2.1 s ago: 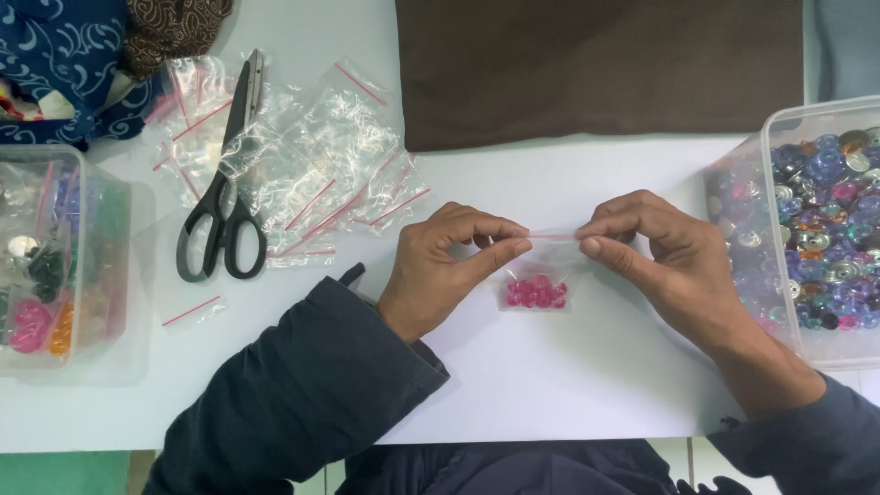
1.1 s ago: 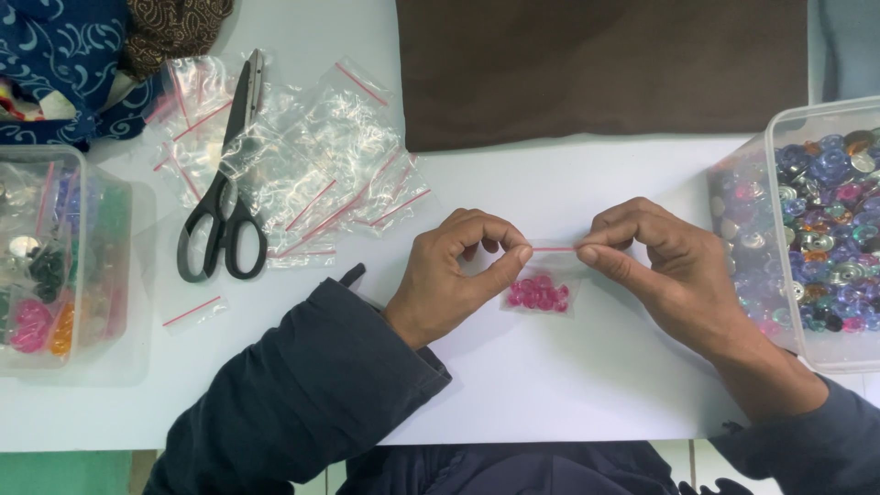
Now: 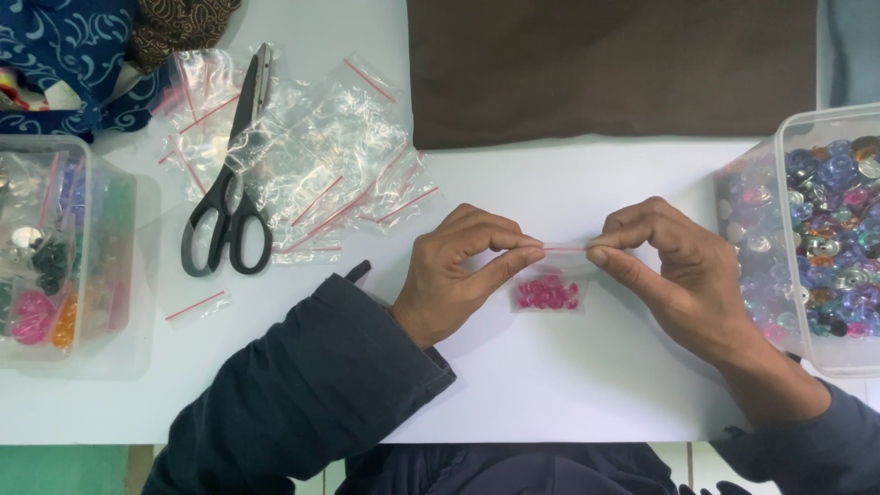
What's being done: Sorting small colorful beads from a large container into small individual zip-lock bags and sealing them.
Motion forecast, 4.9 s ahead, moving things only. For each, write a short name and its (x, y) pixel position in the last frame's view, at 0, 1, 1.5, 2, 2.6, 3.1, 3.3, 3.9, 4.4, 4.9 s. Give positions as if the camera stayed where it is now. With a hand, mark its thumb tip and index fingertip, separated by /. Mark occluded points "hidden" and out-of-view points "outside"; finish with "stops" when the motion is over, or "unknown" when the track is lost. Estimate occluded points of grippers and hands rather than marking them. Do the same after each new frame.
small zip-lock bag of pink beads: (551, 279) (547, 282) (551, 283) (551, 283) (546, 295) (556, 286) (561, 271) (566, 252) (566, 249) (568, 244)
left hand: (538, 258)/(537, 247) (538, 261)/(535, 254) (544, 265)/(540, 265) (541, 256)/(538, 254) (552, 263)/(546, 262) (542, 262)/(542, 260) (554, 276)/(548, 252) (554, 280)/(549, 267) stops
right hand: (596, 255)/(597, 250) (592, 261)/(594, 256) (595, 259)/(595, 256) (590, 258)/(583, 247) (576, 270)/(577, 263) (557, 291)/(546, 278) (565, 281)/(555, 270) (570, 276)/(563, 270) (574, 273)/(565, 265) (574, 276)/(568, 261)

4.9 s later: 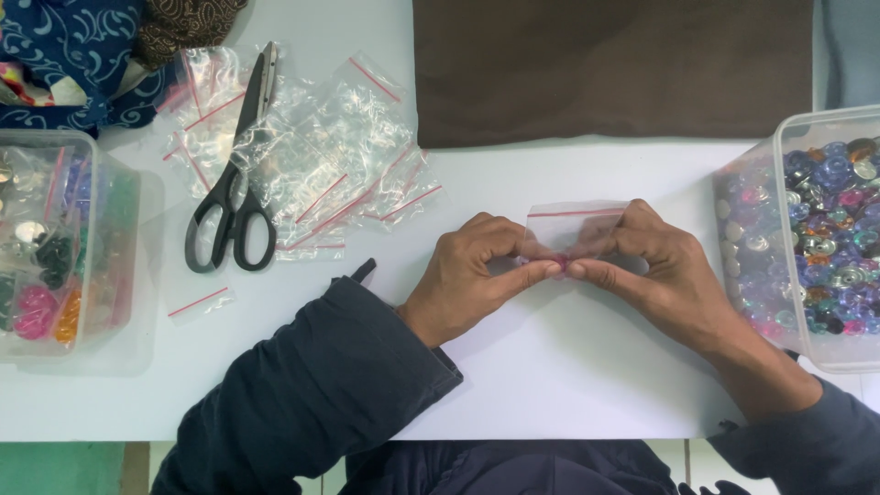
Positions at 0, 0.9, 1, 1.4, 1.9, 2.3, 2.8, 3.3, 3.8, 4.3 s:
small zip-lock bag of pink beads: (571, 242) (556, 237) (553, 239) (555, 241) (562, 245) (563, 240) (566, 248) (578, 243) stops
left hand: (553, 272)/(547, 263) (551, 271)/(550, 264) (552, 273)/(551, 268) (551, 273)/(551, 268) (555, 276)/(536, 278) (549, 257)/(546, 252) (557, 265)/(555, 260) (558, 268)/(554, 254) (557, 269)/(551, 257) (557, 273)/(548, 271)

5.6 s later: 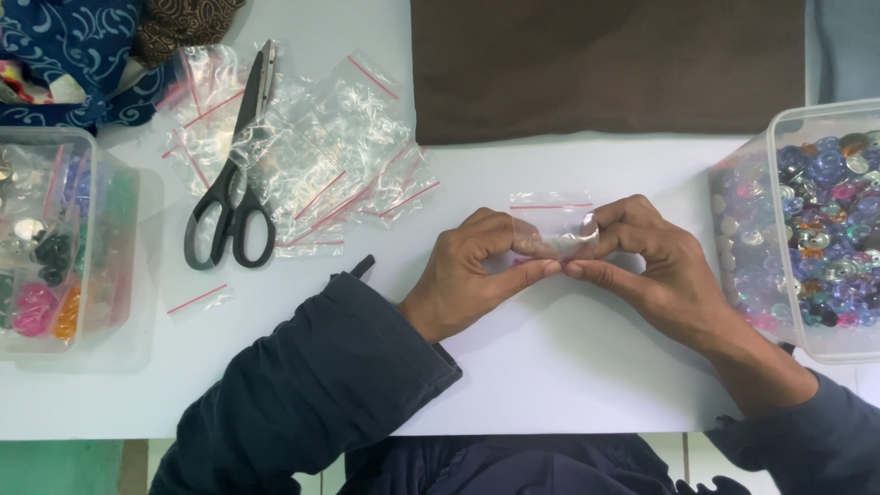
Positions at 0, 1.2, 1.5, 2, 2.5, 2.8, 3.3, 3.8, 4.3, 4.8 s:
small zip-lock bag of pink beads: (554, 234) (561, 252) (561, 254) (566, 257) (562, 265) (563, 271) (564, 262) (563, 265) (565, 246) (559, 242)
left hand: (551, 272)/(540, 260) (549, 265)/(560, 243) (553, 271)/(563, 234) (554, 276)/(567, 232) (556, 275)/(550, 243) (553, 275)/(544, 271) (566, 281)/(545, 259) (544, 249)/(547, 244) (538, 237)/(544, 232) (556, 252)/(544, 257)
right hand: (577, 273)/(575, 262) (568, 279)/(566, 272) (571, 271)/(572, 275) (574, 269)/(572, 269) (574, 262)/(570, 260) (583, 252)/(578, 246) (577, 254)/(572, 246) (583, 243)/(576, 242) (552, 266)/(551, 264) (557, 269)/(551, 260)

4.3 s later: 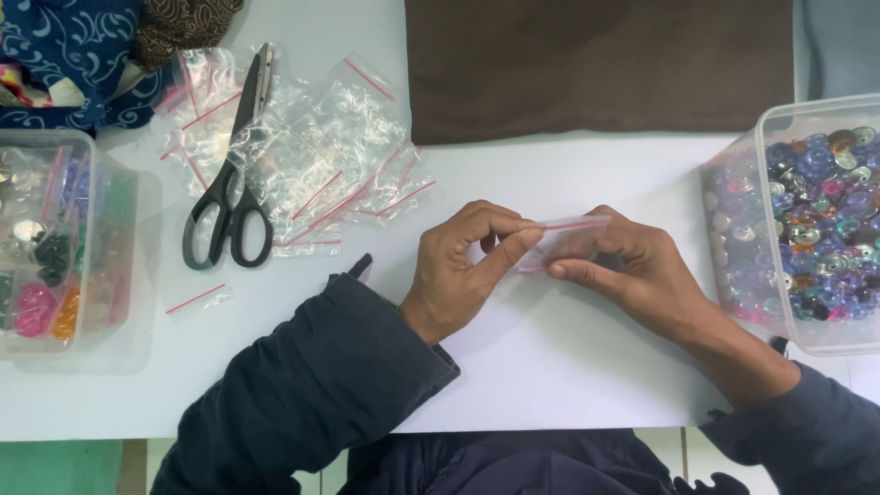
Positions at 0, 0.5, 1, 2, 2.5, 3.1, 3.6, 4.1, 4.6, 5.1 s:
small zip-lock bag of pink beads: (560, 245) (554, 241) (483, 252) (28, 220) (65, 203) (61, 204) (60, 203) (60, 203) hidden hidden
left hand: (532, 236)/(538, 231) (549, 251)/(539, 256) (474, 262)/(469, 221) outside outside outside (245, 195)/(248, 174) (816, 253)/(821, 250) (751, 230)/(753, 190) (727, 255)/(735, 234)
right hand: (547, 265)/(546, 263) (552, 268)/(545, 259) (484, 302)/(470, 273) (5, 223)/(2, 201) (69, 200)/(73, 193) (64, 227)/(50, 201) (287, 223)/(275, 183) outside (856, 291)/(877, 189) outside/(878, 219)

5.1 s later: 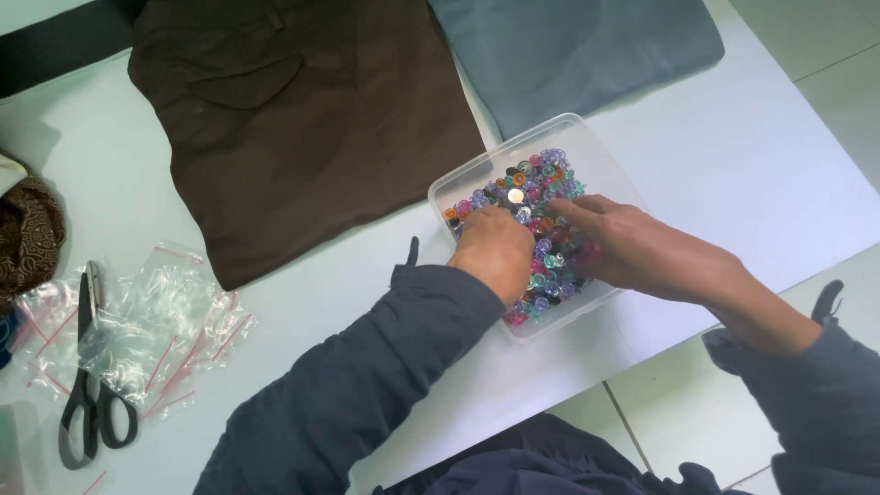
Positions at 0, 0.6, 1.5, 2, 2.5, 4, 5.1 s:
left hand: (504, 259)/(500, 241) (500, 205)/(530, 191) (492, 240)/(540, 238) (529, 255)/(511, 259) (512, 258)/(500, 259) (535, 256)/(537, 267) (501, 242)/(492, 256)
right hand: (583, 266)/(547, 207) (626, 214)/(560, 185) (614, 236)/(578, 220) (555, 262)/(550, 257) (529, 275)/(516, 251) (559, 259)/(560, 263) (509, 252)/(515, 245)

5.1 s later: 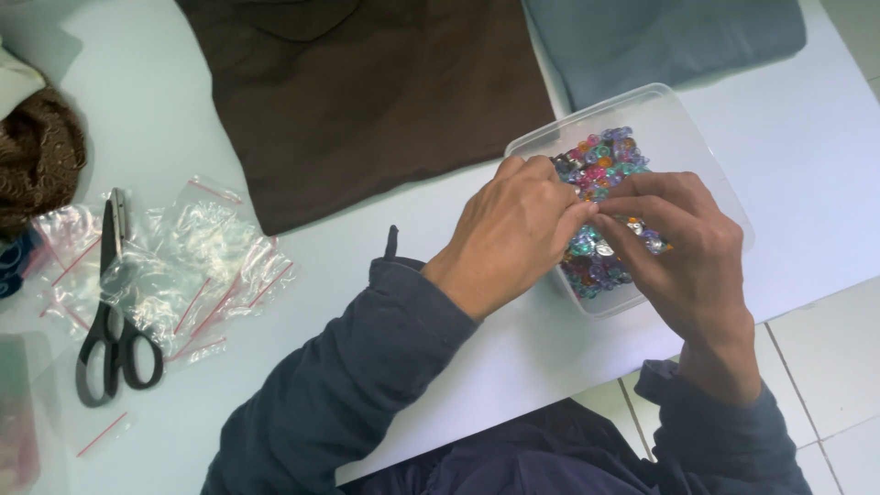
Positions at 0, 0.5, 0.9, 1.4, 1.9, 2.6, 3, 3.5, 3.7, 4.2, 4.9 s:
dark round button bead: hidden hidden hidden hidden hidden hidden hidden hidden (572, 222) (427, 303) hidden
left hand: (586, 205)/(566, 221) (422, 295)/(423, 292) (400, 292)/(404, 274) (413, 300)/(404, 274) (571, 263)/(567, 241) (562, 207)/(574, 210) (563, 199)/(577, 202) (586, 205)/(581, 210) (564, 207)/(549, 233) (395, 294)/(405, 271) (411, 295)/(414, 269)
right hand: (593, 217)/(603, 210) (435, 300)/(420, 285) (431, 295)/(420, 280) (432, 286)/(418, 266) (593, 261)/(595, 241) (638, 201)/(608, 203) (610, 215)/(612, 213) (606, 210)/(606, 201) (579, 232)/(585, 211) (437, 299)/(432, 294) (443, 305)/(438, 294)

